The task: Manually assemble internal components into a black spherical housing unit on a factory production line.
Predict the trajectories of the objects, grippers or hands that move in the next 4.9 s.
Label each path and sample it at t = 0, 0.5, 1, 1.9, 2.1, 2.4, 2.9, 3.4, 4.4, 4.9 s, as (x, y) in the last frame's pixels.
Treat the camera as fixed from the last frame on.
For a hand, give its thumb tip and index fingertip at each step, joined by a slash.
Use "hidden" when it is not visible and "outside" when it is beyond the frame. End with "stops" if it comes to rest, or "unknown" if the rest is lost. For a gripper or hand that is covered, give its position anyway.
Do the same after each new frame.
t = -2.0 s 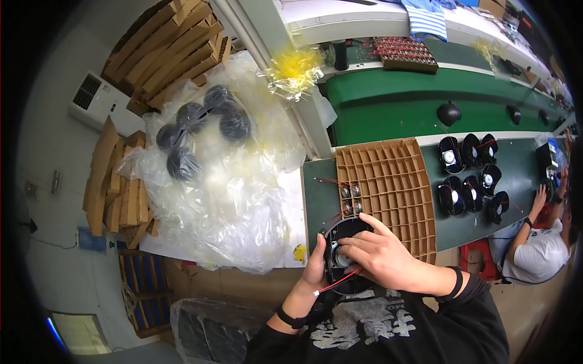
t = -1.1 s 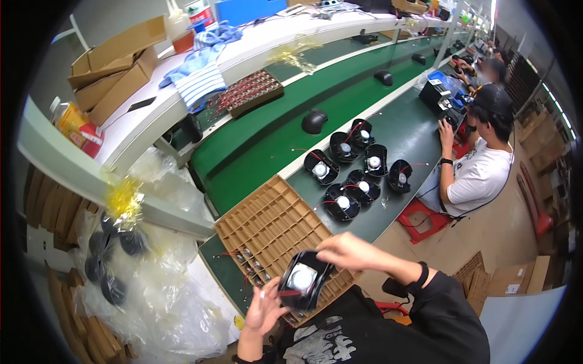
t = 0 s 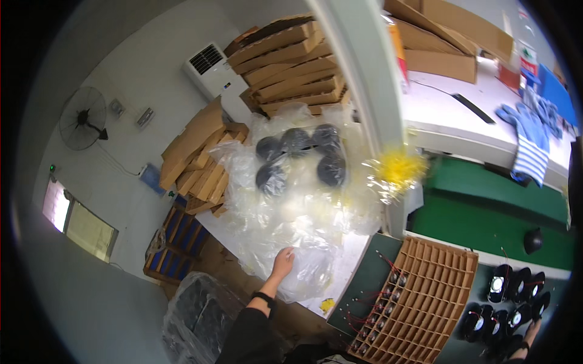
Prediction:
black housing half with grille: (271, 179) (271, 179) (280, 197) (343, 298) (346, 301) (345, 299) (310, 276) (291, 321) (339, 311) (338, 294)
black domed housing cover: (271, 176) (271, 176) (282, 193) (353, 304) (356, 308) (354, 303) (310, 283) (285, 328) (482, 226) (495, 229)
left hand: (292, 254)/(291, 248) (291, 202)/(278, 189) (295, 206)/(284, 193) (336, 309)/(346, 277) (336, 318)/(350, 280) (349, 306)/(354, 286) (315, 280)/(316, 261) (297, 288)/(326, 283) (324, 271)/(326, 287) (328, 261)/(329, 274)
right hand: (535, 313)/(539, 308) (550, 290)/(553, 284) (515, 338)/(519, 332) (358, 322)/(368, 313) (358, 325)/(367, 319) (351, 324)/(352, 317) (405, 179)/(413, 175) (319, 348)/(312, 296) (488, 218)/(496, 232) (375, 302)/(378, 295)

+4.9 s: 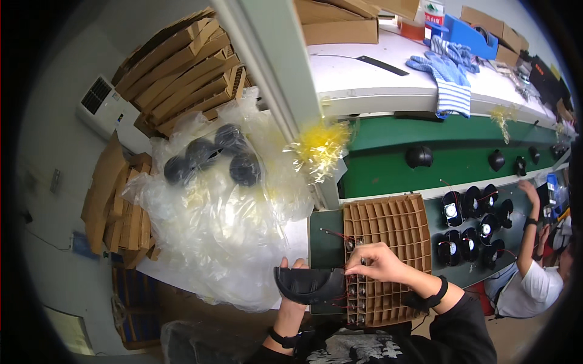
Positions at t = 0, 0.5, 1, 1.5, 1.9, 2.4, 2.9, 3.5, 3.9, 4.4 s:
black housing half with grille: (310, 284) (204, 292) (276, 309) (331, 308) (305, 291) (300, 301) (291, 305) (306, 299) (320, 298) (334, 302)
small speaker with red wire: hidden hidden hidden (361, 247) (361, 247) (361, 247) (364, 240) (389, 245) (390, 246) (330, 304)
left hand: (282, 259)/(291, 270) (200, 287)/(204, 275) (240, 311)/(262, 314) (307, 290)/(339, 288) (271, 283)/(299, 276) (275, 291)/(300, 285) (272, 296)/(297, 289) (283, 288)/(308, 281) (293, 283)/(330, 278) (305, 288)/(336, 285)
right hand: (349, 276)/(348, 269) (337, 164)/(354, 158) (311, 285)/(314, 239) (348, 305)/(351, 279) (371, 319)/(373, 313) (369, 267)/(371, 264) (366, 240)/(367, 237) (411, 256)/(416, 259) (391, 254)/(390, 242) (333, 318)/(332, 304)

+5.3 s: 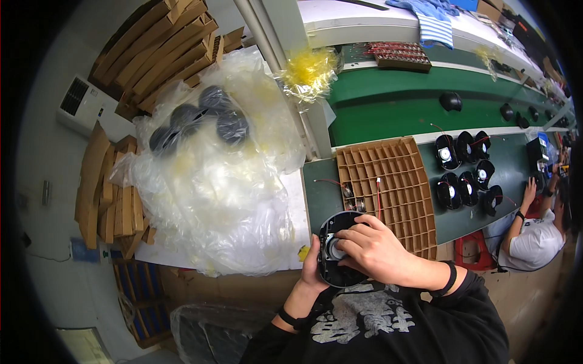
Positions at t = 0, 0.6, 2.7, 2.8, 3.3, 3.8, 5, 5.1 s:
black housing half with grille: (356, 257) (365, 265) (500, 168) stops
small speaker with red wire: (338, 248) (364, 259) hidden hidden hidden hidden hidden hidden
black housing half with grille: (232, 127) (232, 127) (228, 128) (228, 129) (257, 213) (298, 252) (304, 237) (298, 241)
black domed housing cover: (232, 124) (232, 124) (225, 125) (225, 126) (252, 208) (290, 246) (299, 233) (289, 239)
right hand: (346, 264)/(343, 244) (387, 244)/(383, 228) (493, 206)/(494, 200) (491, 212)/(492, 205) (419, 221)/(417, 212) (323, 271)/(326, 209) (331, 261)/(319, 255) (325, 272)/(311, 266)

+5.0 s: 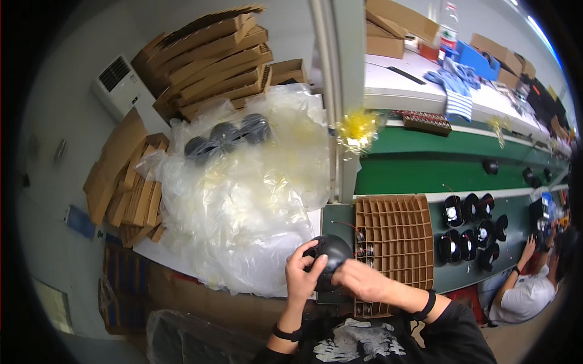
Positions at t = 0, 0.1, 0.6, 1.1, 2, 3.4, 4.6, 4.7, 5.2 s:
black housing half with grille: (328, 261) (324, 264) (323, 260) (310, 246) (401, 235) (403, 250) (403, 250) (403, 250) (394, 260)
black domed housing cover: (332, 253) (323, 256) (293, 253) (285, 255) (383, 266) (285, 261) (417, 163) (423, 165) (423, 165)
left hand: (324, 257)/(315, 244) (315, 255)/(311, 243) (310, 251)/(304, 229) (297, 262)/(286, 236) (332, 250)/(351, 264) (273, 257)/(278, 249) (326, 282)/(332, 274) (325, 278)/(332, 272) (338, 265)/(349, 261)
right hand: (343, 287)/(335, 280) (337, 295)/(327, 288) (323, 313)/(313, 308) (365, 131)/(370, 130) (423, 221)/(402, 216) (373, 137)/(409, 109) (408, 175)/(416, 156) (404, 184)/(407, 169) (399, 263)/(402, 245)

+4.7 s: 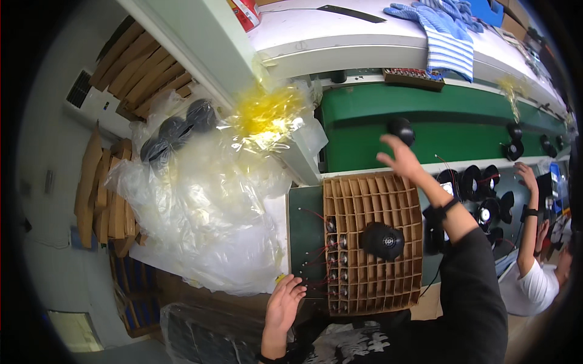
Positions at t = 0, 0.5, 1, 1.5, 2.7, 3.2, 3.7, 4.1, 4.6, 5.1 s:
black housing half with grille: (383, 241) (366, 261) (284, 298) (271, 306) (307, 312) (303, 310) (301, 312) (298, 317) (293, 322) (296, 324)
small speaker with red wire: hidden (337, 246) (337, 246) (345, 228) (300, 317) (292, 318) (293, 315) (294, 317) stops
left hand: (283, 286)/(292, 276) (294, 273)/(308, 266) (249, 278)/(291, 271) (238, 300)/(278, 280) (274, 283)/(326, 277) stops
right hand: (380, 157)/(384, 138) (368, 269)/(375, 241) (334, 272)/(339, 270) (347, 237)/(349, 235) (319, 325)/(301, 307) (309, 325)/(298, 303) (308, 327)/(303, 305) (307, 330)/(304, 305) (304, 332)/(299, 309) (309, 333)/(302, 310)

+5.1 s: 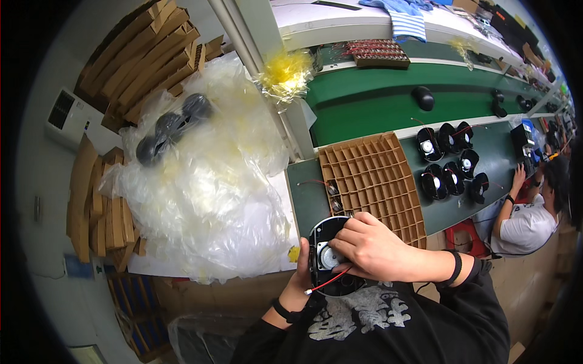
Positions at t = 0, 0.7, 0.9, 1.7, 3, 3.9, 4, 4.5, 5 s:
black housing half with grille: (335, 256) (401, 252) (433, 198) (491, 158) (481, 153) stops
small speaker with red wire: (331, 257) (362, 257) (404, 204) (492, 162) hidden hidden hidden hidden hidden
black spherical housing: (169, 127) (169, 127) (169, 127) (169, 127) (169, 127) (170, 125) (166, 127) (193, 202) (278, 271)
left hand: (297, 236)/(341, 229) (340, 227)/(381, 239) (352, 218)/(376, 223) (257, 233)/(258, 230) (211, 149)/(197, 142) (184, 135)/(181, 128) (178, 139)/(176, 133) (197, 197)/(193, 197) (268, 282)/(267, 275)
right hand: (346, 271)/(335, 244) (381, 231)/(380, 229) (429, 193)/(426, 193) (487, 171)/(487, 168) (447, 205)/(446, 200) (434, 234)/(435, 228) (430, 236)/(431, 231) (399, 219)/(400, 212) (320, 274)/(275, 239)

